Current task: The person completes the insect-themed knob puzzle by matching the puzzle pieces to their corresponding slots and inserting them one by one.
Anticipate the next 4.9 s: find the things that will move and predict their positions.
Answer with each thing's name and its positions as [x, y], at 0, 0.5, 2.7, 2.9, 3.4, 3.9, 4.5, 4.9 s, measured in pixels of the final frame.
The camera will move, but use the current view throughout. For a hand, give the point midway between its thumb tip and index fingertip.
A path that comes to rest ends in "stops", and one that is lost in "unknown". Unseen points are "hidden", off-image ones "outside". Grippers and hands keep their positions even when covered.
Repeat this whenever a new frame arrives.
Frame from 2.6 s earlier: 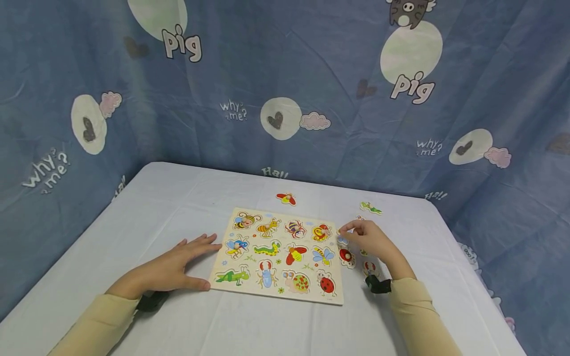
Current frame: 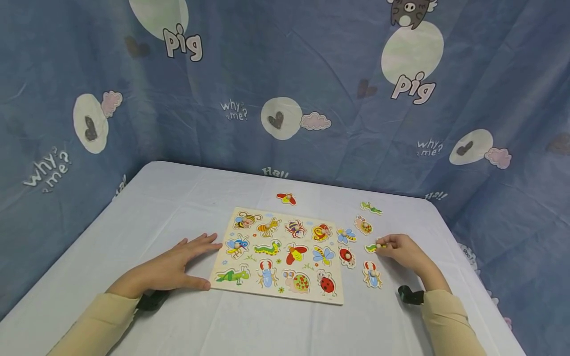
green caterpillar puzzle piece: [373, 247] [374, 247] [338, 234] [333, 233] [315, 233] [296, 235] [272, 243] [265, 247]
right hand: [366, 248] [367, 249] [333, 235] [327, 234] [309, 234] [290, 236] [269, 243] [260, 247]

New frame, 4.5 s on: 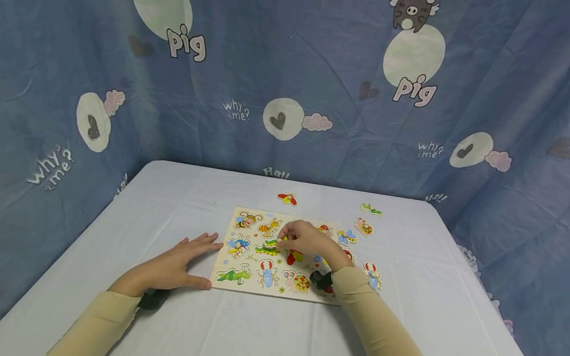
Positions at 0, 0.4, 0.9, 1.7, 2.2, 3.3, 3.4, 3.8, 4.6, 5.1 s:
green caterpillar puzzle piece: [273, 243] [266, 247] [264, 248] [264, 249] [263, 249] [268, 249] stops
right hand: [270, 243] [261, 247] [260, 250] [259, 251] [259, 248] [279, 200] [279, 200] [279, 200] [280, 202] [282, 208]

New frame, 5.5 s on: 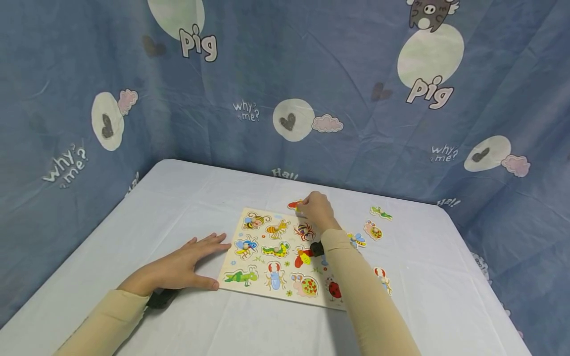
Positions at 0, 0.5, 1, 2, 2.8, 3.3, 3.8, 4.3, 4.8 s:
red-winged yellow insect puzzle piece: [297, 207] [300, 208] [304, 209] [309, 210] [313, 225] [312, 237] [309, 247] [304, 253] [302, 256]
right hand: [293, 209] [295, 207] [296, 207] [302, 208] [305, 223] [305, 234] [301, 243] [297, 250] [295, 253]

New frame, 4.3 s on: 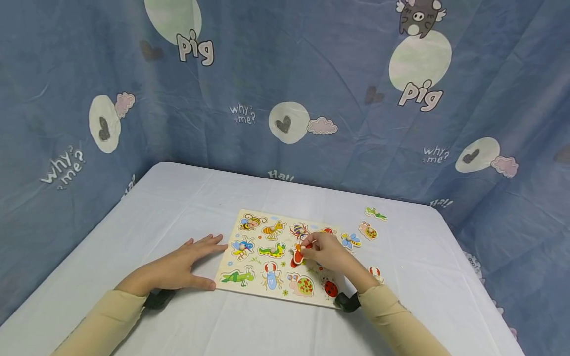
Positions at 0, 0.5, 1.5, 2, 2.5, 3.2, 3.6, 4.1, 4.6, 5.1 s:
right hand: [293, 250] [291, 253] [292, 256] [292, 255] [303, 242] [326, 226] [335, 223] [340, 226] [339, 236] [338, 239]

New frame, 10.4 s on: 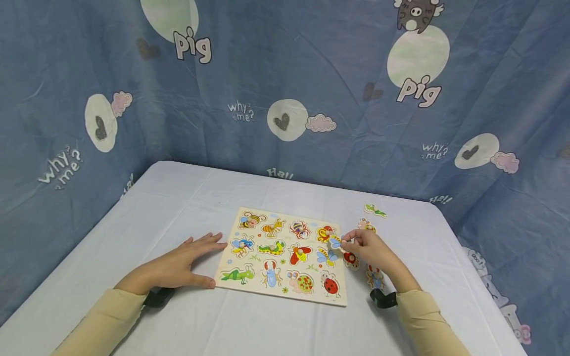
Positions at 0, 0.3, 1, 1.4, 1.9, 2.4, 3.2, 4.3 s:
blue butterfly puzzle piece: [338, 244] [334, 246] [328, 251] [325, 255] stops
right hand: [333, 243] [330, 244] [323, 249] [321, 252] [319, 256] [319, 257] [319, 258] [350, 220]

